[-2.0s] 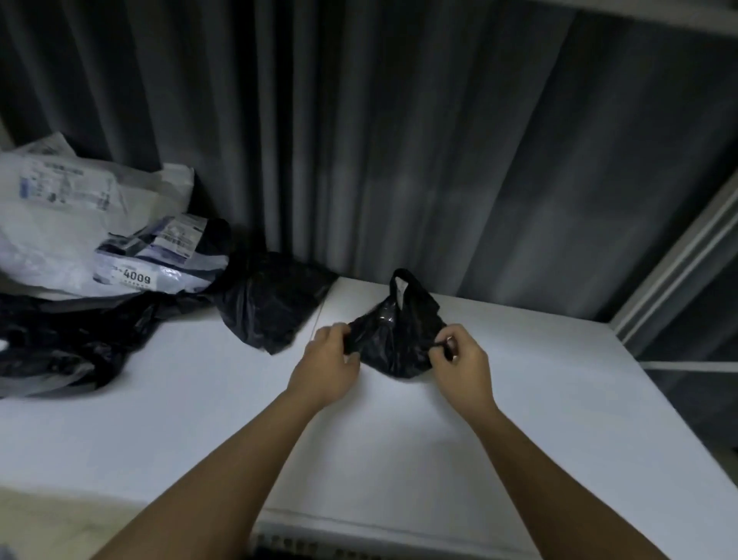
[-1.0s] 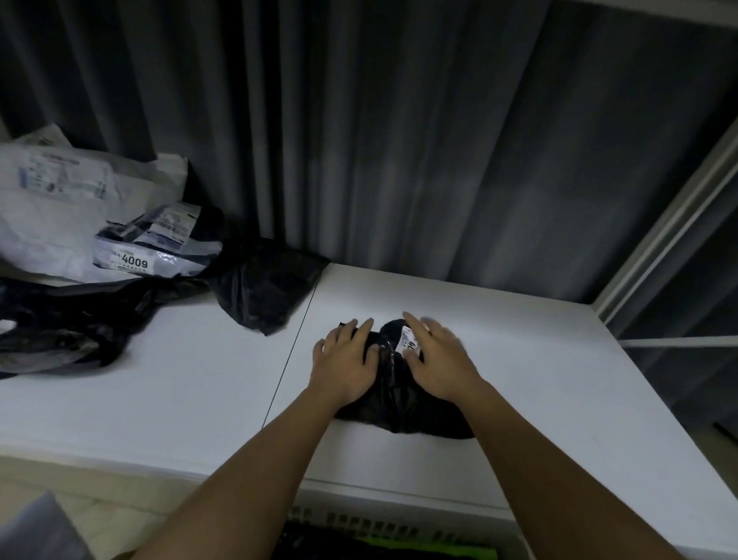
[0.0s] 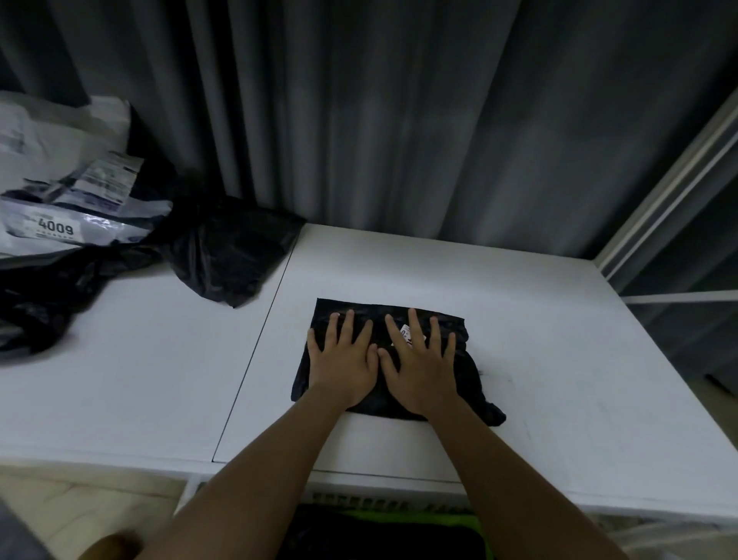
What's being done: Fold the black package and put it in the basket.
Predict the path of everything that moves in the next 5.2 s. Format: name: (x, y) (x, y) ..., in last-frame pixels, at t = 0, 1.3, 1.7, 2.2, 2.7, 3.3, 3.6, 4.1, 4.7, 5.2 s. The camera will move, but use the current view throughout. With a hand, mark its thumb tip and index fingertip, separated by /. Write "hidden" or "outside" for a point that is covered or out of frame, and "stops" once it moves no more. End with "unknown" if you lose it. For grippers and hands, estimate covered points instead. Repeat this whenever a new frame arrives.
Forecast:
small black mailer bag: (389, 364) (384, 403) (382, 403) (387, 414) (386, 378) (370, 420) (368, 417) (369, 415) (385, 522) outside
left hand: (374, 343)/(368, 313) (369, 367)/(364, 331) (370, 370)/(364, 335) (360, 368)/(348, 332) (341, 388)/(332, 372) (361, 377)/(353, 336) (361, 388)/(356, 341) (361, 385)/(356, 345) (360, 472)/(356, 426) outside/(330, 555)
right hand: (382, 350)/(388, 312) (380, 377)/(381, 336) (378, 377)/(381, 339) (409, 373)/(411, 348) (444, 385)/(443, 376) (366, 385)/(375, 340) (364, 392)/(375, 347) (365, 388)/(374, 351) (372, 480)/(383, 429) outside/(366, 558)

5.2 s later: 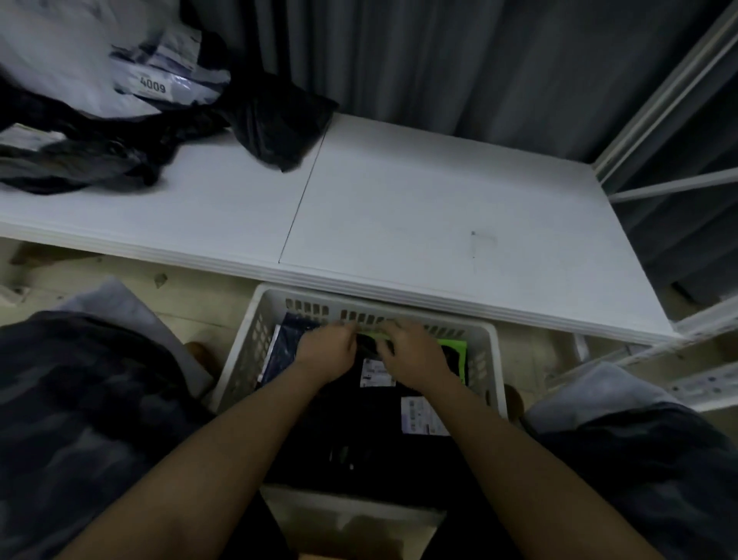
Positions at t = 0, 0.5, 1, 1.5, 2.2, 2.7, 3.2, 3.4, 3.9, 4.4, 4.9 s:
large matte black mailer bag: (277, 120) (277, 120) (269, 111) (310, 129) (391, 187) (384, 198) (379, 212) (378, 214) (379, 216) (380, 220) (389, 229)
left hand: (355, 335)/(357, 324) (268, 166)/(273, 167) (240, 141)/(243, 136) (272, 151)/(275, 146) (360, 176)/(372, 169) (385, 165)/(384, 148) (380, 183)/(378, 163) (380, 185)/(377, 166) (382, 192)/(378, 171) (382, 197)/(378, 178) (381, 193)/(382, 176)
right hand: (377, 334)/(380, 326) (297, 167)/(295, 173) (248, 154)/(281, 102) (330, 169)/(338, 150) (422, 195)/(430, 172) (387, 174)/(388, 153) (381, 194)/(384, 167) (381, 195)/(384, 170) (380, 202)/(384, 177) (381, 207)/(384, 183) (388, 194)/(388, 177)

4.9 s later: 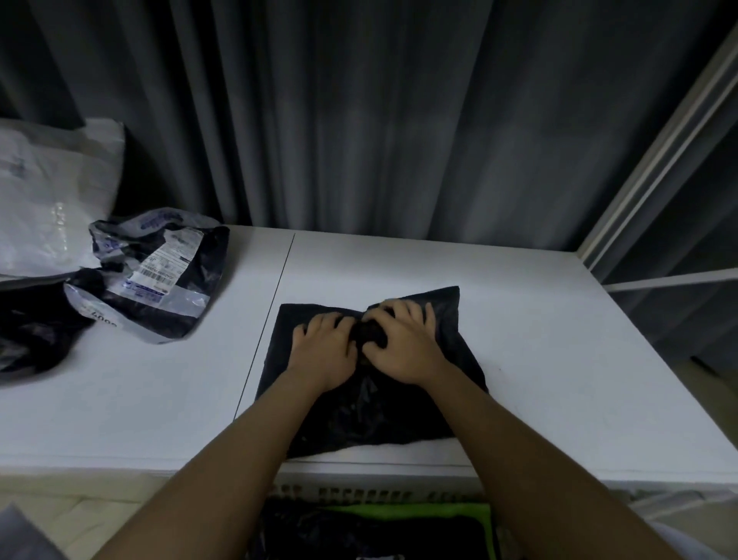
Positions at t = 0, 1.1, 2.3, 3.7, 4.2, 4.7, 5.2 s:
large matte black mailer bag: (369, 375) (390, 376) (369, 445) (373, 415) (371, 406) stops
left hand: (354, 338)/(354, 314) (358, 295)/(352, 271) (271, 462)/(255, 407) (365, 379)/(348, 337) (357, 382)/(329, 338) (358, 385)/(326, 340) (359, 383)/(317, 340)
right hand: (363, 342)/(361, 316) (442, 295)/(435, 281) (459, 440)/(477, 397) (387, 384)/(392, 339) (393, 389)/(407, 345) (391, 388)/(406, 347) (376, 361)/(394, 331)

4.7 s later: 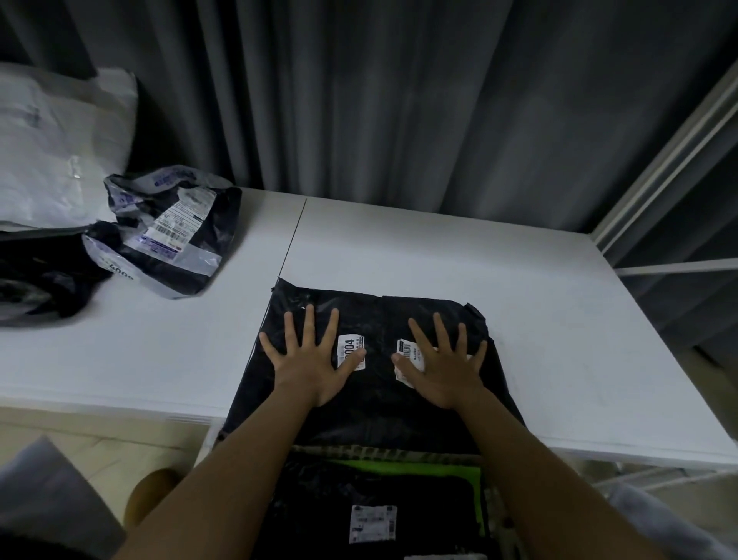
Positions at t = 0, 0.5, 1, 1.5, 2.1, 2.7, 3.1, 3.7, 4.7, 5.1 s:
large matte black mailer bag: (375, 369) (376, 369) (374, 372) (380, 372) (379, 376) (381, 375) (380, 361) (376, 430) stops
black mailer with white and purple tape: (165, 231) (165, 231) (165, 231) (165, 231) (165, 231) (165, 231) (165, 231) (166, 221) (291, 197) (382, 255)
left hand: (364, 349)/(335, 306) (364, 347)/(325, 305) (363, 348)/(324, 305) (364, 350)/(328, 307) (373, 399)/(358, 344) (371, 343)/(341, 295) (371, 337)/(343, 294) (198, 283)/(203, 242) (174, 170)/(188, 146) (292, 177)/(316, 175)
right hand: (395, 354)/(411, 317) (382, 328)/(401, 301) (381, 372)/(399, 325) (381, 375)/(401, 329) (384, 385)/(404, 333) (378, 347)/(400, 300) (377, 341)/(396, 301) (302, 282)/(304, 256) (336, 245)/(354, 153) (465, 293)/(467, 285)

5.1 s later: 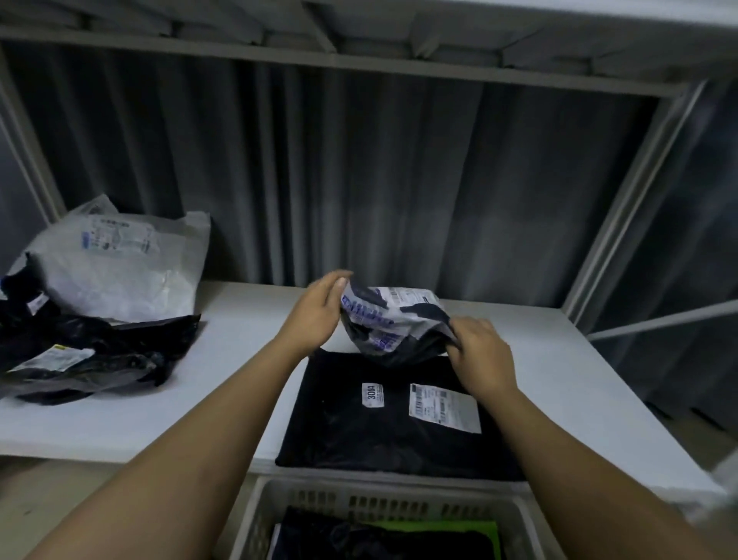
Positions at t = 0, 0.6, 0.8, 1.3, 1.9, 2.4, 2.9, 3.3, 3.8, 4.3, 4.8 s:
black mailer with white and purple tape: (394, 323) (392, 378) (393, 382) (397, 387) (397, 403) (391, 405) stops
left hand: (343, 277)/(353, 275) (329, 376)/(342, 335) (336, 368)/(351, 337) (334, 325)/(330, 348) (393, 389)/(387, 361) (395, 405)/(377, 365) (393, 409)/(377, 373) (388, 404)/(378, 373) (398, 447)/(382, 393) (400, 451)/(382, 396) (396, 442)/(380, 396)
right hand: (452, 345)/(452, 339) (438, 362)/(451, 348) (438, 351)/(437, 355) (469, 350)/(469, 374) (392, 396)/(395, 363) (395, 409)/(401, 373) (393, 414)/(399, 379) (393, 413)/(400, 378) (394, 405)/(398, 371) (396, 423)/(405, 389) (399, 416)/(407, 387)

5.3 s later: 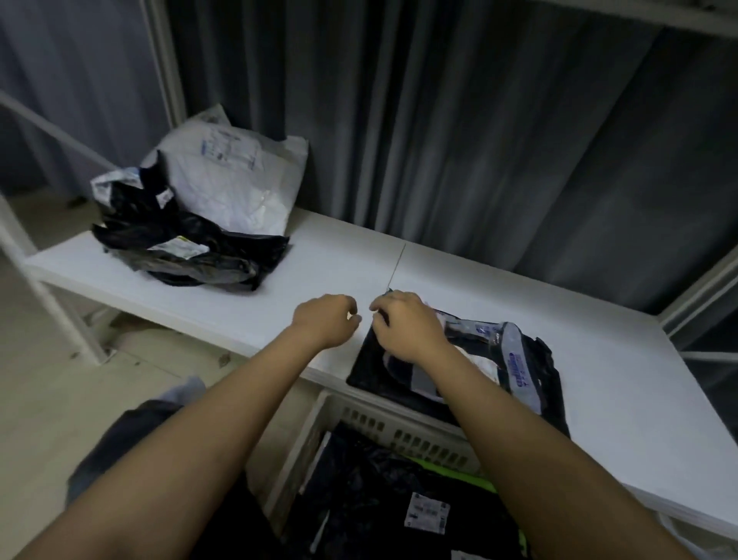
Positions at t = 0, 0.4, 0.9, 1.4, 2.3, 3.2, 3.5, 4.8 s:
glossy black plastic mailer: (190, 251) (208, 256) (220, 261) (291, 249) (483, 236) (440, 345) (442, 358) (431, 374)
left hand: (359, 314)/(355, 308) (244, 280)/(238, 248) (217, 262)/(222, 247) (252, 207)/(259, 205) (473, 198)/(488, 199) (415, 336)/(410, 329) (467, 317)/(459, 294) (456, 346)/(455, 320)
right hand: (378, 312)/(371, 303) (295, 289)/(291, 288) (297, 290)/(294, 290) (341, 283)/(336, 283) (613, 284)/(646, 259) (517, 375)/(535, 406) (507, 337)/(516, 317) (455, 357)/(468, 329)

